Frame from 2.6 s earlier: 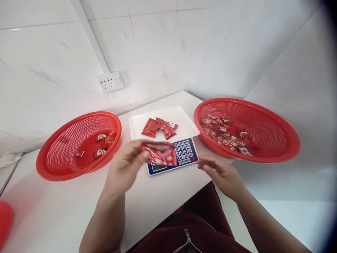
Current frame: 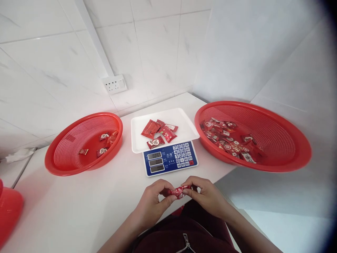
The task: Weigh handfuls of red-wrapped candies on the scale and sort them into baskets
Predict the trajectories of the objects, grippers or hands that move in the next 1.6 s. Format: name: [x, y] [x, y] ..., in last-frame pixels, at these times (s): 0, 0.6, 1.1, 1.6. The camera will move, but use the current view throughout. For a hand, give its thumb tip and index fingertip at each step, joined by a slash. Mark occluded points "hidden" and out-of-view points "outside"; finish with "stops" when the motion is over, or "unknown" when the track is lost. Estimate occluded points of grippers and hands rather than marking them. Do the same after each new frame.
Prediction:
red candy with white circle pattern: [179, 191] [180, 189] [236, 131] hidden
left hand: [176, 195]/[175, 193] [174, 189]/[174, 188] [169, 185]/[171, 178] [161, 153]/[161, 149]
right hand: [182, 188]/[181, 191] [180, 192]/[186, 198] [235, 147]/[214, 141] [185, 174]/[181, 172]

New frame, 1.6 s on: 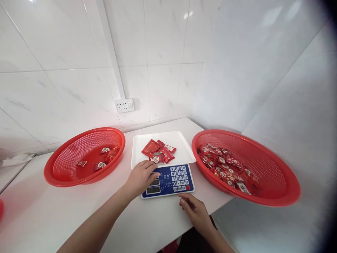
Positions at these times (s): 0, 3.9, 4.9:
red plastic basket: [85, 156] [2, 241] outside
red plastic basket: [14, 211] [14, 211] [93, 151]
left hand: [159, 173]/[159, 168] [77, 175]/[73, 181] [101, 144]/[98, 136]
right hand: [181, 199]/[177, 196] [145, 151]/[144, 141] [153, 144]/[152, 135]

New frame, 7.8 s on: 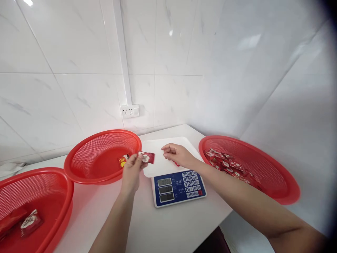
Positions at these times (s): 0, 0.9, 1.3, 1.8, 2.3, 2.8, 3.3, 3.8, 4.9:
dark red candy with white round label: [146, 157] [125, 147] stops
pinkish red candy: hidden [165, 161] [162, 164] [159, 162] [124, 145] [113, 149] stops
red candy with white rectangular label: hidden hidden hidden hidden [180, 153] [167, 167] [124, 148] [118, 151] [118, 151]
red and black candy: [170, 150] [170, 150] [170, 150] [170, 150] [170, 150] [170, 150] [169, 151] [157, 165] [131, 151]
left hand: [142, 153]/[143, 154] [162, 164]/[161, 156] [158, 161]/[158, 164] [156, 160]/[155, 163] [143, 153]/[144, 148] [163, 163]/[161, 170] [123, 150]/[129, 148] [158, 163]/[158, 158] [151, 157]/[152, 149]
right hand: [165, 155]/[162, 150] [168, 164]/[164, 158] [165, 164]/[168, 164] [165, 162]/[165, 160] [179, 158]/[178, 151] [164, 163]/[162, 159] [172, 153]/[167, 148] [160, 163]/[157, 167] [216, 165]/[216, 147]

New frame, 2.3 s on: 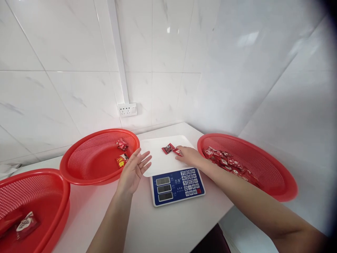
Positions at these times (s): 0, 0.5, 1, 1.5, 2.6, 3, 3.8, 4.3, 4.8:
pinkish red candy: [122, 145] [110, 149] stops
red candy with white rectangular label: [179, 152] [165, 166] [122, 148] [116, 151] stops
red and black candy: [168, 149] [168, 149] [167, 150] [155, 164] [128, 150] stops
red and cream candy packet: hidden hidden hidden hidden hidden [212, 150] [181, 148] stops
left hand: [140, 153]/[142, 148] [160, 163]/[159, 170] [120, 149]/[126, 148] [156, 163]/[155, 157] [149, 156]/[149, 149] [151, 157]/[150, 150] [153, 157]/[150, 150] [155, 158]/[152, 152] [157, 160]/[155, 155]
right hand: [177, 156]/[176, 150] [161, 162]/[159, 158] [170, 152]/[165, 146] [157, 162]/[155, 167] [214, 163]/[214, 145] [216, 151]/[216, 154] [239, 161]/[236, 156] unknown

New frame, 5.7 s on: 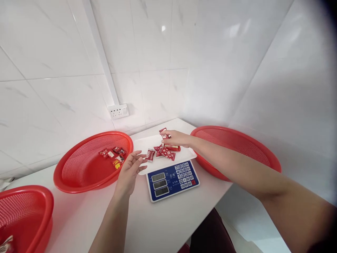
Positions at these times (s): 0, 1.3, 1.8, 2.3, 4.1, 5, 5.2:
dark red candy with white round label: [164, 134] [167, 149] stops
red candy with white square label: hidden hidden hidden hidden hidden [182, 142] [156, 154]
left hand: [142, 156]/[142, 152] [137, 163]/[133, 157] [144, 164]/[142, 160] [146, 165]/[143, 160] [145, 164]/[143, 159] [148, 164]/[147, 159] [148, 164]/[146, 158]
right hand: [161, 142]/[159, 134] [174, 145]/[168, 136] unknown

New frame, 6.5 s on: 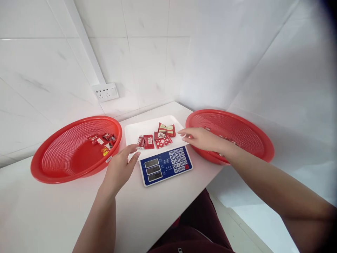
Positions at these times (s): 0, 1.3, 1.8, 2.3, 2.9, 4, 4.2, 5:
red candy with white dots: [163, 142] [187, 121] [208, 125] hidden hidden hidden hidden hidden
small red candy: hidden hidden hidden hidden [169, 137] [164, 145] stops
orange-red candy: hidden hidden hidden hidden [171, 141] [191, 138] [209, 140] [215, 144]
right hand: [183, 138]/[176, 134] [187, 126]/[186, 123] [225, 129]/[219, 129] unknown

